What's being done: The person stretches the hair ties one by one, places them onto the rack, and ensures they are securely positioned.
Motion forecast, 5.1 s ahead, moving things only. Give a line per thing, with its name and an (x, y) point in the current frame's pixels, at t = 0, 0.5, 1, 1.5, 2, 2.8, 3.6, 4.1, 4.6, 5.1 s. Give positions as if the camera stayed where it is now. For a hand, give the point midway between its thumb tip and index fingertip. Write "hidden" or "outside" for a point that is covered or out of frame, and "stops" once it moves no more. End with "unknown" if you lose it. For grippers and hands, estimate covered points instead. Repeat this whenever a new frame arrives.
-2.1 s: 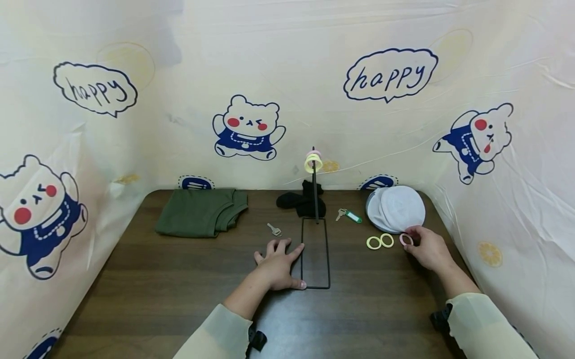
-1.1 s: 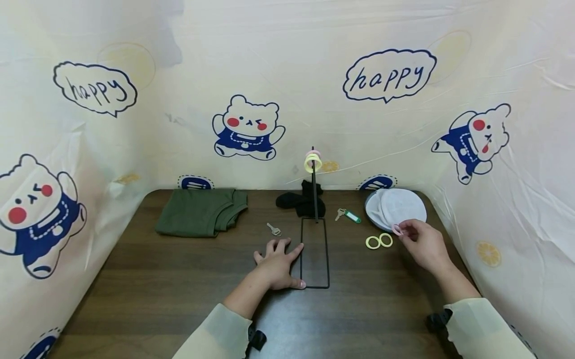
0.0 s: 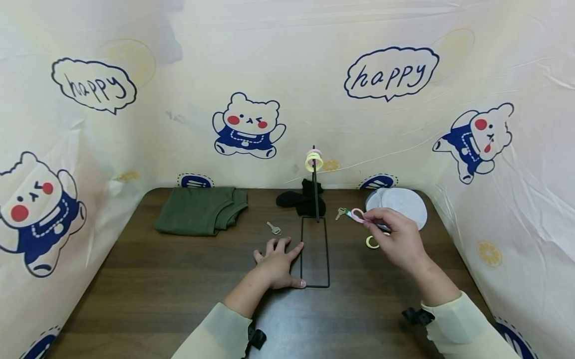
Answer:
pink hair tie: (358, 215) (341, 213) (331, 220) (322, 219) (318, 201) (316, 174) (313, 165) stops
right hand: (356, 223) (341, 224) (333, 233) (323, 229) (318, 211) (313, 181) (318, 178) (336, 192) (352, 211) (361, 226)

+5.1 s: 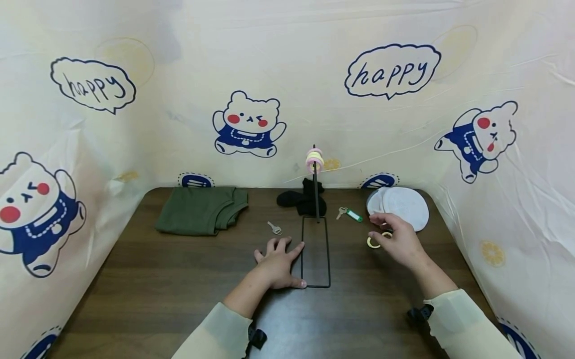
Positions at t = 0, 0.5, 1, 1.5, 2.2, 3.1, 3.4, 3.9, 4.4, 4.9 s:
yellow hair tie: (386, 237) (386, 237) (388, 239) (388, 243) (383, 238) (348, 227) (334, 225) (322, 222) (319, 202) (314, 175)
right hand: (362, 226) (374, 237) (376, 239) (377, 243) (378, 246) (348, 232) (335, 229) (323, 222) (318, 205) (313, 181)

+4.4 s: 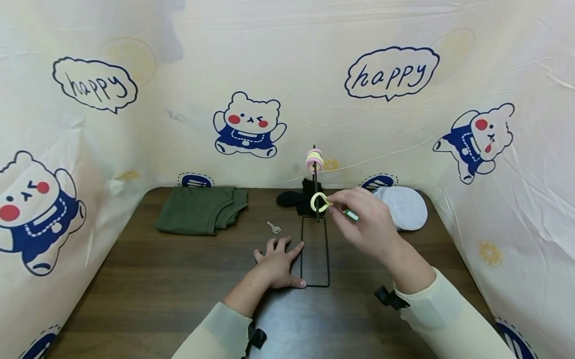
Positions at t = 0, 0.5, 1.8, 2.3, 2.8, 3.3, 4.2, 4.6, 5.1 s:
yellow hair tie: (319, 202) (315, 175) (314, 166) stops
yellow hair tie: (369, 243) (369, 243) (369, 243) (369, 243) (369, 243) (368, 243) (363, 242) (354, 234) (340, 226)
right hand: (319, 205) (313, 182) (349, 207) (354, 224) (359, 240) (360, 241) (357, 243) (348, 236) (335, 229)

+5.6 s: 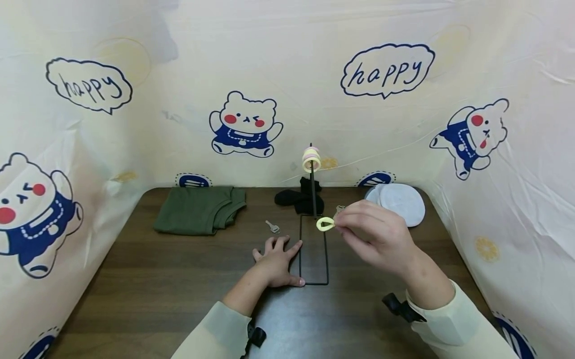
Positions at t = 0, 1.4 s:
yellow hair tie: (325, 223) (315, 175)
right hand: (327, 228) (311, 183)

